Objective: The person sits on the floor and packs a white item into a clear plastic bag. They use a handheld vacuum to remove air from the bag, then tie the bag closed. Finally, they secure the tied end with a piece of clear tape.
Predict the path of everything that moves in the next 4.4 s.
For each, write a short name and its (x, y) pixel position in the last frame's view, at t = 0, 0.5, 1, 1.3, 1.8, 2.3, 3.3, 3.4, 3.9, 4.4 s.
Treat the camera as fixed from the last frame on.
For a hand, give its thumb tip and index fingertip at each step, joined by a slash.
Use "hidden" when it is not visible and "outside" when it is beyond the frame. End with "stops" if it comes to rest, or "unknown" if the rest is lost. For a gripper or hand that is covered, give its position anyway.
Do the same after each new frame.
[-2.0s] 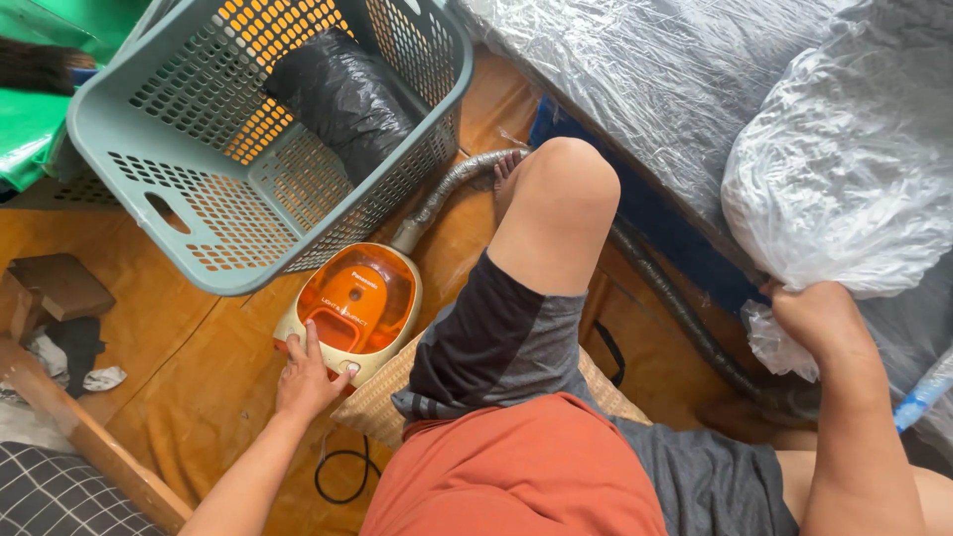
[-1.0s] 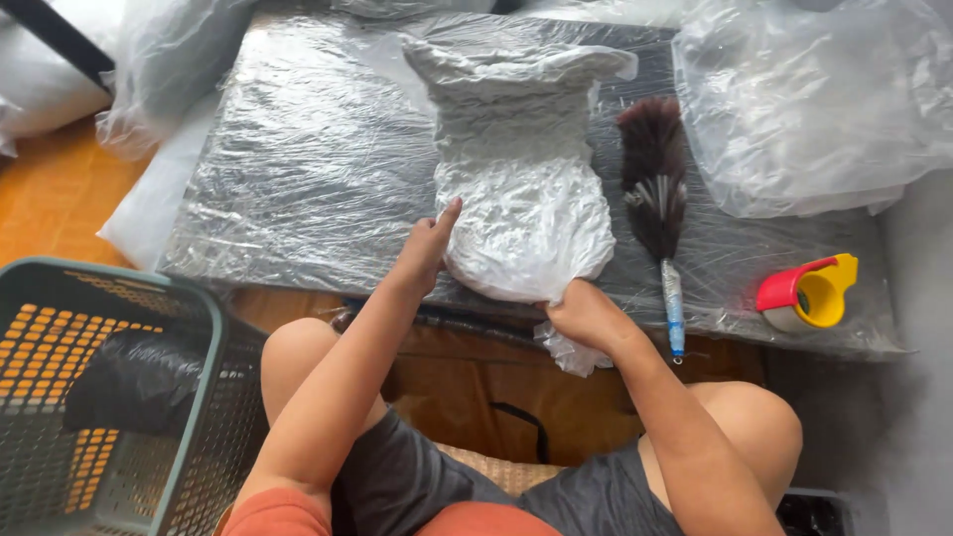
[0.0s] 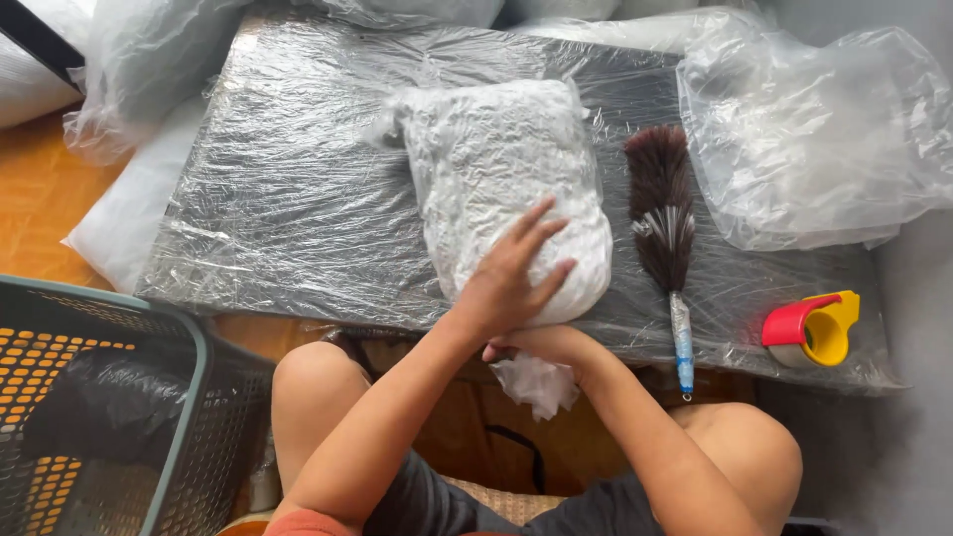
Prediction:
white item in clear plastic bag: (506, 197) (518, 201) (521, 155) (531, 169) (536, 177) (535, 175) (522, 168) (520, 164) (547, 184) (542, 185)
left hand: (570, 265)/(569, 222) (450, 201)/(459, 199) (610, 308)/(591, 206) (600, 289)/(576, 226) (565, 241)/(525, 194) (499, 235)/(466, 244) (488, 221)/(465, 229) (498, 216)/(460, 214) (595, 316)/(587, 246) (593, 309)/(574, 257)
right hand: (486, 337)/(483, 353) (489, 342)/(524, 324) (510, 331)/(514, 319) (503, 317)/(516, 336) (521, 334)/(537, 353) (536, 333)/(552, 351) (537, 323)/(551, 344) (539, 316)/(552, 340) (520, 317)/(521, 314) (523, 337)/(535, 354)

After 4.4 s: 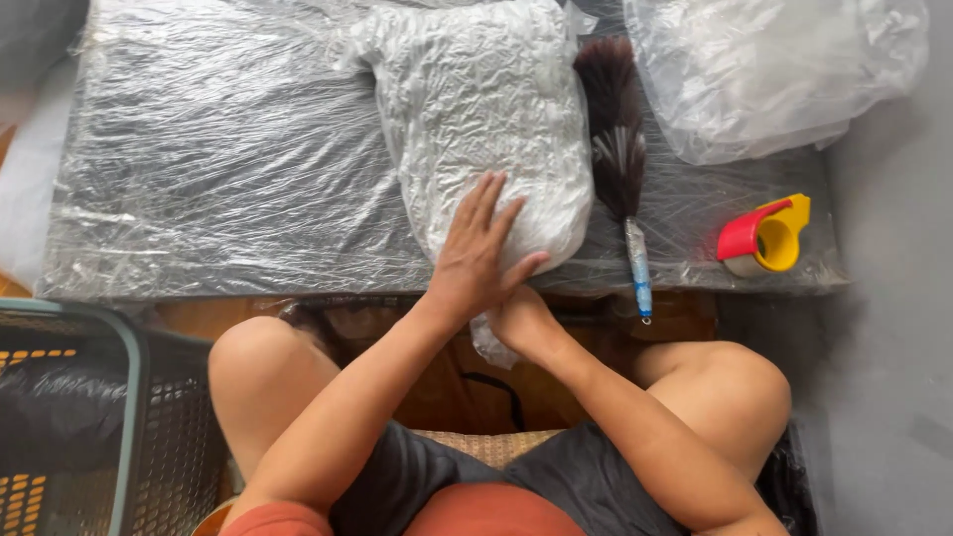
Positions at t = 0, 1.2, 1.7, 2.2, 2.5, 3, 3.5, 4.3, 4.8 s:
white item in clear plastic bag: (484, 127) (484, 148) (470, 146) (483, 142) (492, 149) (517, 201) (519, 233) (504, 231) (511, 231)
left hand: (547, 254)/(523, 200) (501, 329)/(504, 314) (498, 330)/(501, 321) (496, 324)/(489, 316) (490, 324)/(471, 322) (510, 325)/(509, 330) (503, 323)/(501, 321) (484, 316)/(489, 312) (490, 318)/(495, 316)
right hand: (485, 292)/(499, 308) (496, 318)/(501, 322) (498, 323)/(509, 324) (510, 322)/(497, 316) (502, 324)/(500, 329) (506, 331)/(504, 332) (514, 405)/(513, 370) outside outside

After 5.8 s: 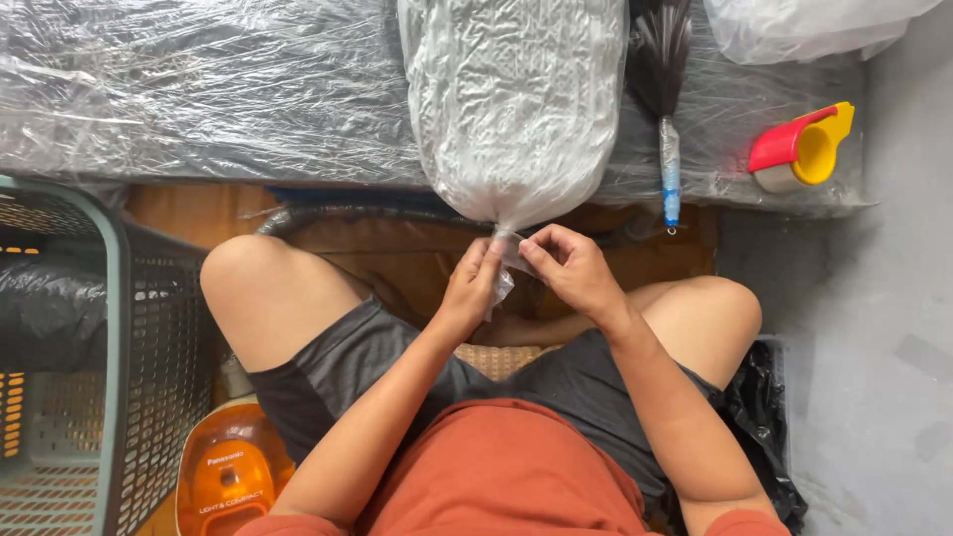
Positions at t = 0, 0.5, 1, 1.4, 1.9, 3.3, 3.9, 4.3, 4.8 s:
white item in clear plastic bag: (514, 82) (514, 84) (516, 93) (514, 96) (514, 99) (518, 95) (520, 89) (533, 98) (526, 99)
strip of clear tape: (515, 252) (511, 251) (532, 250) (524, 247) (516, 245) (442, 254) (498, 241) (552, 257) (541, 259)
left hand: (498, 240)/(509, 248) (495, 227)/(506, 259) (500, 224)/(509, 263) (496, 219)/(509, 264) (493, 221)/(516, 261) (498, 237)/(515, 258) (506, 252)/(515, 238) (523, 261)/(524, 253) (511, 258)/(521, 261)
right hand: (525, 244)/(523, 252) (516, 241)/(517, 245) (554, 245)/(551, 247) (537, 248)/(530, 248) (509, 244)/(500, 235) (465, 278)/(473, 229) (486, 236)/(485, 233) (584, 259)/(586, 257) (565, 260)/(561, 258)

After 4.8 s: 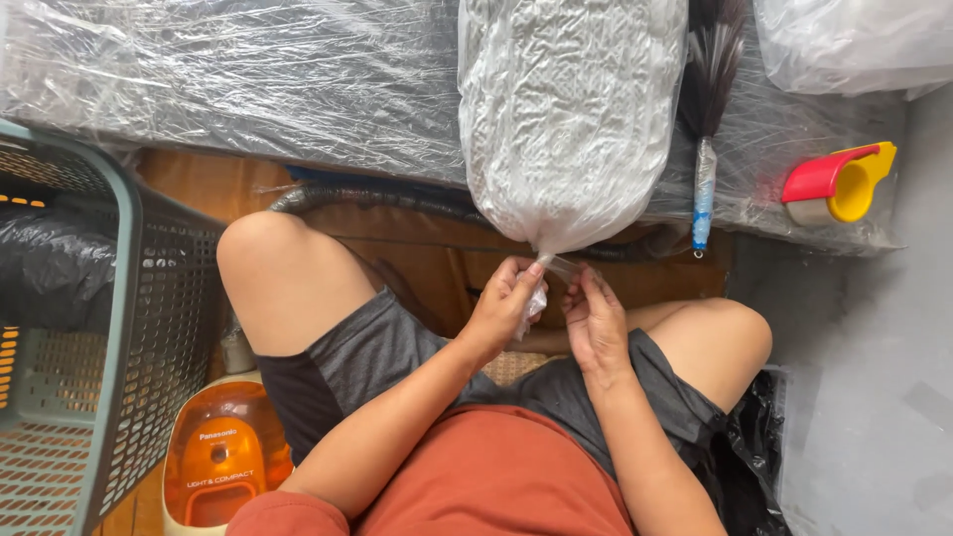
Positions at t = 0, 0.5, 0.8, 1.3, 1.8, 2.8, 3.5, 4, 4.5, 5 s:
white item in clear plastic bag: (569, 104) (570, 113) (569, 118) (571, 111) (573, 105) (570, 124) stops
strip of clear tape: (561, 268) (543, 265) (521, 263) (513, 256) (530, 264) (566, 280) stops
left hand: (535, 265)/(543, 269) (538, 256)/(549, 275) (538, 262)/(560, 265) (541, 265)/(548, 266) (467, 260)/(502, 253) (558, 287)/(558, 280) (564, 280)/(561, 284) (565, 279)/(561, 283) (565, 280)/(559, 274) (568, 280)/(557, 270)
right hand: (587, 272)/(583, 269) (549, 263)/(534, 267) (527, 261)/(532, 237) (583, 256)/(577, 254) (492, 285)/(495, 243) (590, 285)/(604, 255) (593, 275)/(588, 275) stops

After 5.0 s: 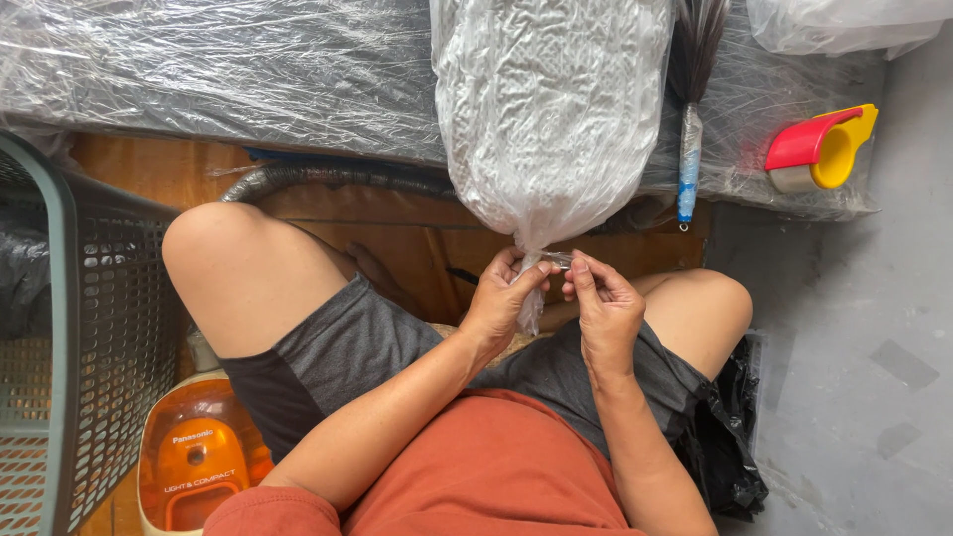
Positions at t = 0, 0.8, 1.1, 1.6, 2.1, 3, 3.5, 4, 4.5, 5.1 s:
white item in clear plastic bag: (548, 101) (545, 95) (544, 98) (546, 102) (545, 107) (545, 103) (543, 99) (541, 90) (543, 55) (551, 33)
left hand: (550, 264)/(538, 253) (547, 262)/(537, 250) (545, 260)/(535, 249) (544, 264)/(535, 250) (546, 263)/(536, 251) (543, 259)/(534, 250) (541, 258)/(540, 261) (535, 256)/(525, 258) (532, 259)/(512, 262) (532, 258)/(512, 264)
right hand: (577, 260)/(576, 252) (572, 272)/(568, 260) (568, 266)/(564, 251) (556, 267)/(559, 254) (561, 261)/(558, 270) (581, 265)/(590, 239) (565, 255)/(564, 264) (537, 251)/(528, 278) (558, 247)/(549, 252) (569, 206)/(616, 142)

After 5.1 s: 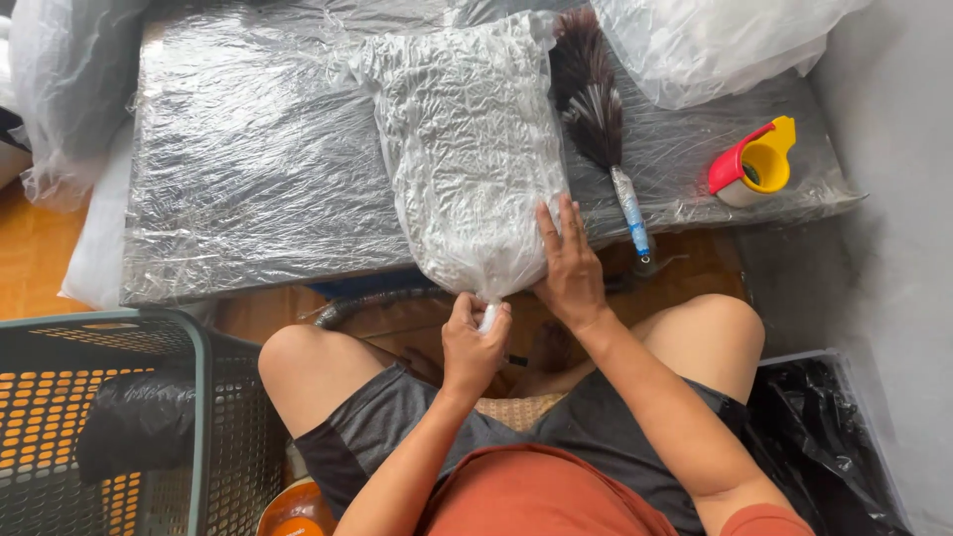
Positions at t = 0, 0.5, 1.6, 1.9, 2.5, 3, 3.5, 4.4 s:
white item in clear plastic bag: (469, 156) (517, 94) (462, 143) (456, 143) (456, 148) (462, 148) (457, 146) (450, 142)
left hand: (503, 309)/(492, 318) (560, 272)/(547, 283) (496, 298)/(478, 289) (491, 290)/(480, 291) (485, 285)/(479, 292) (493, 295)/(485, 286) (480, 286)/(485, 278) (451, 260)/(469, 227)
right hand: (537, 265)/(542, 209) (499, 283)/(500, 249) (491, 290)/(488, 282) (489, 290)/(490, 276) (499, 295)/(505, 274) (483, 294)/(497, 280) (493, 266)/(503, 273) (469, 260)/(495, 257)

